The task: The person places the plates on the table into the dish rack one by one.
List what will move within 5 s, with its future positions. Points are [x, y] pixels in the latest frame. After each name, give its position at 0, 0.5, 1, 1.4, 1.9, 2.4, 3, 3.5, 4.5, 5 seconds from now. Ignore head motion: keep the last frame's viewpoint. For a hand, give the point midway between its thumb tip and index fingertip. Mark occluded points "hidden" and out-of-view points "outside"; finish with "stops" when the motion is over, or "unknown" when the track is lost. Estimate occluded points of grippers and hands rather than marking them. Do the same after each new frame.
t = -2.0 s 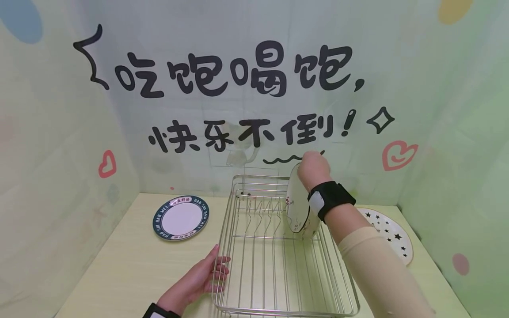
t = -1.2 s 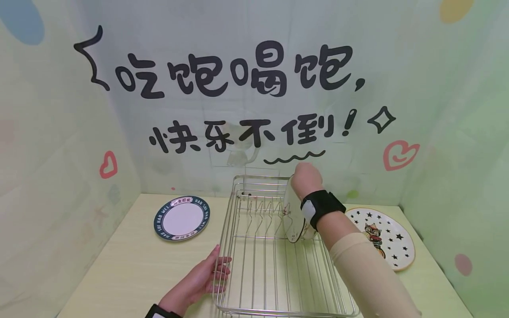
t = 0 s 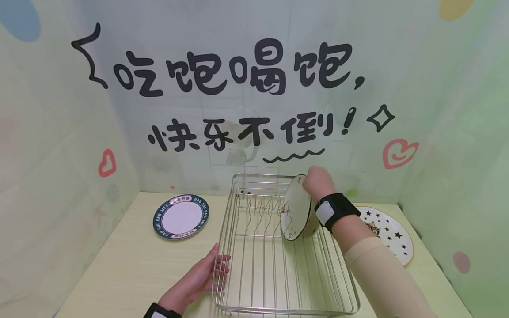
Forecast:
left hand: [222, 247] [223, 247] [223, 246] [223, 246] [222, 247] [222, 247] [222, 248] [213, 246] [170, 225] [160, 224]
right hand: [304, 181] [318, 169] [331, 197] [331, 221] [327, 238] [327, 246] stops

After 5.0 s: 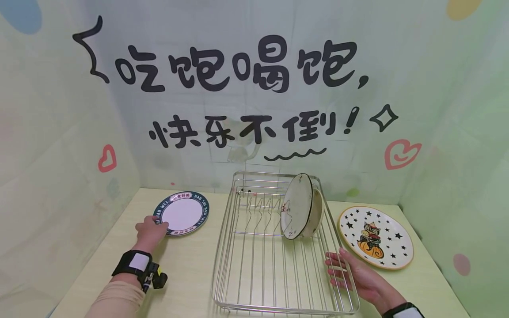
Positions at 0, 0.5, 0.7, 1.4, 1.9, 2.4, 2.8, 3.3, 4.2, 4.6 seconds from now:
teal-rimmed plate with lettering: [181, 213] [181, 213] [181, 213] [181, 213] [183, 210] [186, 206] [182, 206] [183, 204] [203, 202] [224, 206]
left hand: [160, 220] [157, 220] [158, 224] [160, 225] [160, 221] [162, 216] [158, 218] [159, 216] [175, 210] [192, 210]

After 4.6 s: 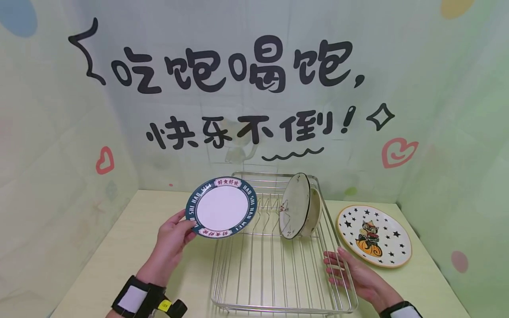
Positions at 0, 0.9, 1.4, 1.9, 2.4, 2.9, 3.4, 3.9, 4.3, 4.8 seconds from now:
teal-rimmed plate with lettering: [221, 207] [248, 230] [249, 233] [252, 236] [257, 246] [258, 246] [257, 245] [259, 245] stops
left hand: [190, 211] [215, 227] [216, 229] [219, 231] [223, 236] stops
right hand: [323, 246] [323, 246] [323, 246] [323, 247] [324, 246] [328, 244] [337, 218] [295, 232] [284, 238] [287, 237]

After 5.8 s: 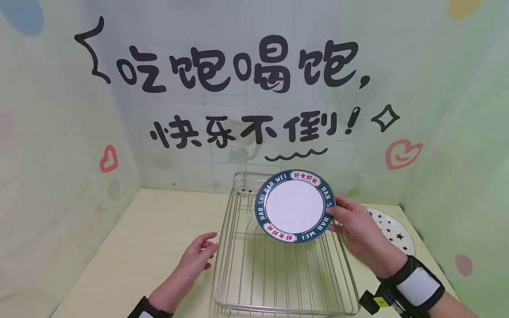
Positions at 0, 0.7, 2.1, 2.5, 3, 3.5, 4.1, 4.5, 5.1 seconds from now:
teal-rimmed plate with lettering: [294, 206] [305, 176] [291, 193] [288, 194] [284, 197] [279, 204] [277, 208] stops
left hand: [217, 235] [220, 243] [222, 250] stops
right hand: [321, 199] [327, 168] [297, 176] [292, 178] [287, 180] [283, 186] [281, 191] [283, 193] [285, 194]

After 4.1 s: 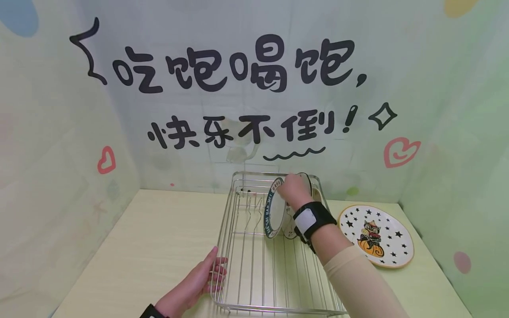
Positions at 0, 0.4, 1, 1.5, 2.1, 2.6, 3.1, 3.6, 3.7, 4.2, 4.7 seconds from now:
right hand: [279, 190] [281, 192] [283, 194] [281, 194] [275, 181] [299, 193] [332, 212] [350, 229] [353, 232] [372, 241] [396, 244]

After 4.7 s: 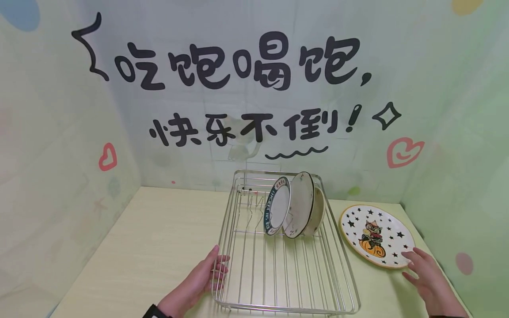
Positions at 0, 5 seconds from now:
cat and pumpkin plate with stars: [377, 236] [377, 178]
right hand: [398, 245] [404, 172]

